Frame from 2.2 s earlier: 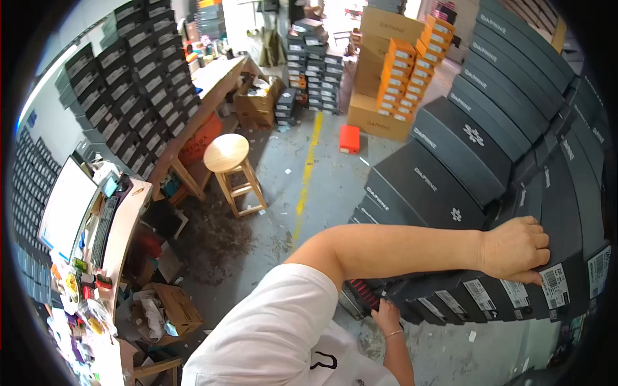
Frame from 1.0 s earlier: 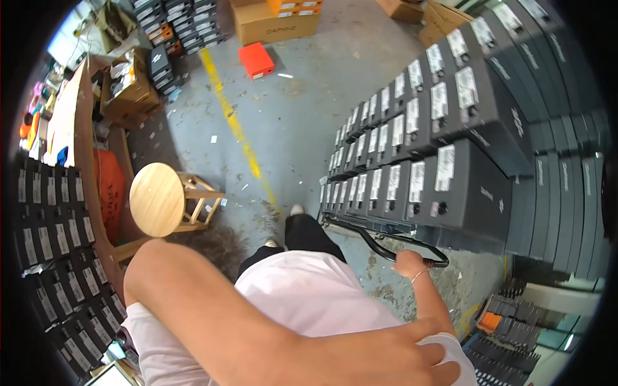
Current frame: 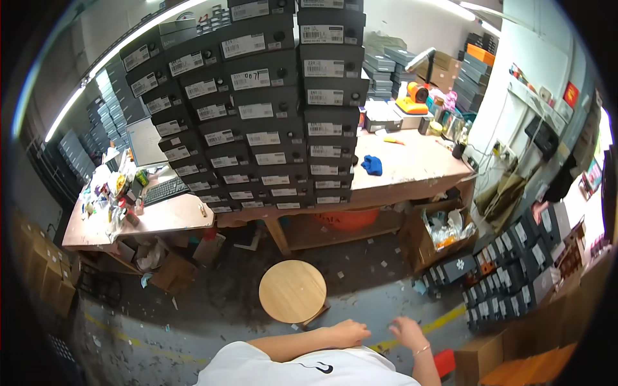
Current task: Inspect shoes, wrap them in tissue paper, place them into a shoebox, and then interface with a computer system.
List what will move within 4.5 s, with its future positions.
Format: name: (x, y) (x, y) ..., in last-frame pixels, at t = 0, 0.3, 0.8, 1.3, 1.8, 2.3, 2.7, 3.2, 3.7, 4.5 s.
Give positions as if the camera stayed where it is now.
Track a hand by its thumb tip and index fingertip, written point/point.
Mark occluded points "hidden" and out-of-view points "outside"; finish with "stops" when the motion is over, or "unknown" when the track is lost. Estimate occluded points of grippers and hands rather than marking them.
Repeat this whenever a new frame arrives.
left hand: (360, 343)/(363, 337) (398, 291)/(399, 280) (375, 271)/(366, 266) (386, 223)/(381, 217) (388, 186)/(381, 187) (272, 203)/(272, 206) (269, 196)/(271, 202) (271, 199)/(271, 206) (322, 273)/(326, 276) (389, 331)/(389, 335)
right hand: (391, 329)/(395, 322) (423, 201)/(423, 190) outside (467, 32)/(477, 12) (416, 184)/(411, 171) (352, 150)/(346, 158) (344, 143)/(340, 150) (343, 144)/(339, 150) (362, 210)/(364, 215) (449, 262)/(445, 260)

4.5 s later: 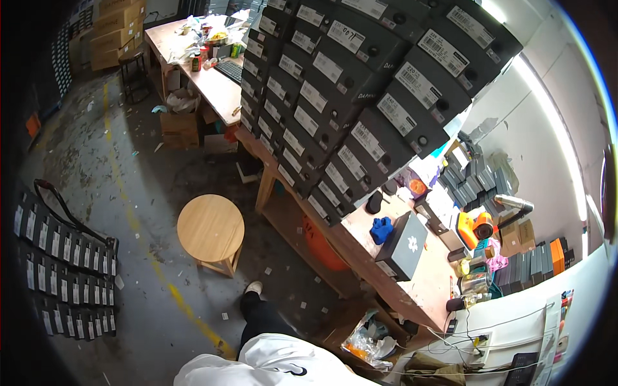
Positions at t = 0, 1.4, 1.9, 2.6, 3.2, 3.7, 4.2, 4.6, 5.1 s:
dark gray shoebox base with white interior: (398, 253) (403, 248) (407, 267) (406, 251) (429, 239) stops
dark gray shoebox lid with white logo: (411, 245) (409, 244) (407, 267) (405, 251) (382, 231) (399, 226) stops
champagne pointed shoe with bow: hidden hidden hidden hidden (424, 237) (424, 237) (414, 248) (414, 242) (395, 242)
champagne pointed shoe with bow: hidden hidden hidden hidden (424, 244) (414, 254) (434, 231) stops
left hand: (233, 342)/(231, 345) (381, 248)/(373, 244) (387, 286)/(380, 282) (397, 233)/(384, 226) (374, 228)/(367, 211) (397, 218)/(395, 213) (425, 231)/(419, 249) (419, 233)/(407, 232) (399, 241)/(392, 234)
right hand: (331, 365)/(332, 360) (407, 272)/(406, 274) (406, 290)/(404, 291) (407, 268)/(408, 273) (411, 261)/(420, 249) (416, 256)/(421, 248) (427, 246)/(423, 239) (415, 241)/(417, 236) (396, 242)/(396, 240)

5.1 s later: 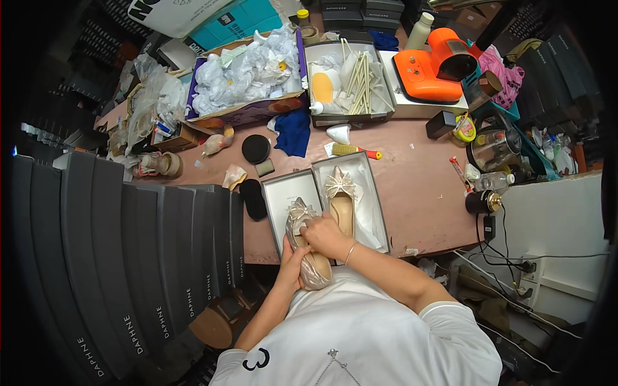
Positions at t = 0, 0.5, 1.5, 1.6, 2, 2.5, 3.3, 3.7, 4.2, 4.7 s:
champagne pointed shoe with bow: (307, 245) (294, 230) (311, 232) (306, 233) (284, 224) (276, 213) stops
champagne pointed shoe with bow: (341, 203) (360, 208) (399, 198) stops
crumpled white tissue paper: (366, 207) (366, 207) (366, 207) (366, 207) (366, 207) (382, 224) (439, 166) stops
translucent white wrapping sheet: hidden hidden hidden hidden hidden (344, 185) (333, 177) (371, 184) (273, 225) (278, 218)
left hand: (308, 246)/(300, 227) (294, 233)/(275, 213) (309, 238)/(300, 225) (304, 242)/(293, 229) (279, 234)/(265, 224) (366, 247)/(352, 214) (374, 172)/(373, 161) (357, 213)/(352, 205) (248, 239)/(218, 231) (342, 203)/(340, 191)
right hand: (310, 240)/(309, 234) (378, 204)/(377, 177) (312, 230)/(309, 224) (309, 229)/(309, 226) (330, 222)/(333, 194) (382, 218)/(374, 199) (368, 204)/(367, 191) (376, 220)/(371, 218) (382, 163)/(386, 137) (401, 155)/(395, 145)

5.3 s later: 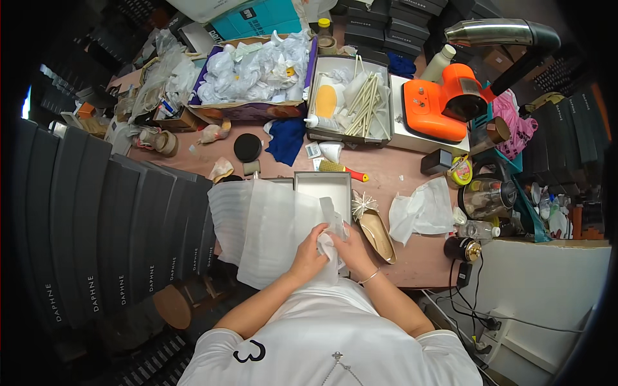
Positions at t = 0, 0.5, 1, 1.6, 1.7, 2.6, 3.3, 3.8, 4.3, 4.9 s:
dark gray shoebox base with white interior: (323, 212) (323, 212) (323, 212) (352, 226) (363, 227) (325, 225) stops
champagne pointed shoe with bow: (374, 228) (374, 228) (374, 228) (374, 228) (374, 228) (374, 228) (374, 228) (376, 229) (371, 227) (271, 257)
translucent white wrapping sheet: (270, 230) (313, 225) (282, 221) (329, 220) (335, 219) (325, 222) (325, 223) (330, 216) stops
left hand: (329, 251)/(327, 229) (333, 258)/(338, 233) (306, 257)/(304, 244) (323, 231)/(323, 220) (334, 235)/(334, 222) (330, 256)/(324, 231) (330, 257)/(329, 239) (293, 255)/(291, 245) (287, 218)/(311, 213) (235, 228)/(271, 218)
right hand: (330, 234)/(328, 225) (440, 217)/(440, 209) (320, 246)/(317, 217) (377, 254)/(398, 221) (382, 260)/(403, 227) (317, 162)/(318, 155) (310, 152)/(314, 144) (378, 246)/(382, 223) (388, 263)/(367, 235) (291, 251)/(282, 261)

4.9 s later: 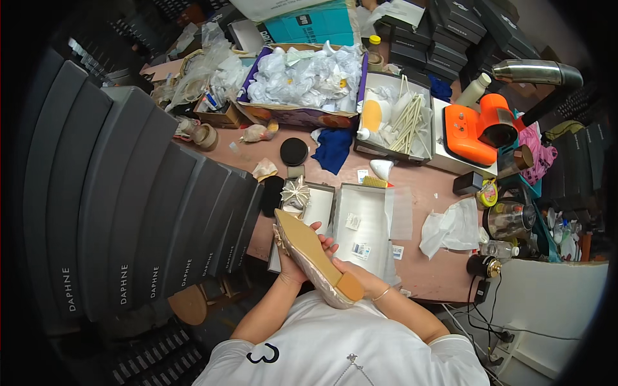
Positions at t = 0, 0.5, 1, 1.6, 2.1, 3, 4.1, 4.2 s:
champagne pointed shoe with bow: (315, 261) (330, 258) (339, 238) (369, 237) (371, 240) (366, 230) (359, 236) (359, 232)
translucent white toe insert: hidden hidden hidden hidden hidden (384, 170) (363, 176) (363, 173)
left hand: (281, 229)/(318, 222) (330, 252)/(324, 240) (334, 231)/(335, 223) (365, 253)/(359, 236) (364, 256)/(360, 242) (358, 228)/(372, 234) (359, 241)/(352, 226) (362, 244)/(352, 226)
right hand: (335, 256)/(321, 266) (342, 272)/(334, 259) (359, 182)/(357, 176) (355, 114)/(349, 115) (335, 104)/(329, 104) (392, 166)/(391, 159) (356, 207)/(344, 183) (359, 205)/(345, 183)

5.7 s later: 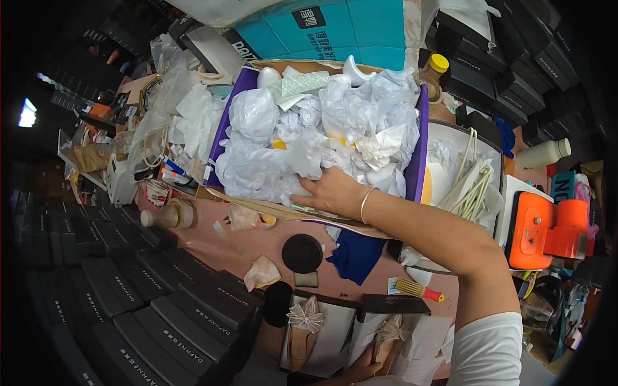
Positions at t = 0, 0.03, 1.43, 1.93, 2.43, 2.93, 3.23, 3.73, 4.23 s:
champagne pointed shoe with bow: (388, 344) (387, 343) (388, 339) (388, 331) (389, 336) (374, 360) (369, 370) (364, 372) (367, 366)
white toe insert: hidden hidden (327, 202) (344, 193) (396, 247) (377, 373) (372, 366) (362, 365) (367, 357)
left hand: (383, 361)/(381, 337) (383, 361)/(381, 337) (382, 356)/(381, 335) (384, 349)/(383, 331) (384, 346)/(392, 337) (371, 382)/(372, 355) outside/(367, 362) outside/(366, 365) outside/(372, 362)
right hand: (319, 197)/(298, 192) (317, 196)/(298, 192) (342, 210)/(340, 204) (359, 188)/(361, 165) (420, 234)/(409, 225) (384, 382)/(386, 378) (368, 374)/(371, 371) (367, 373)/(371, 370) (374, 372)/(388, 359)

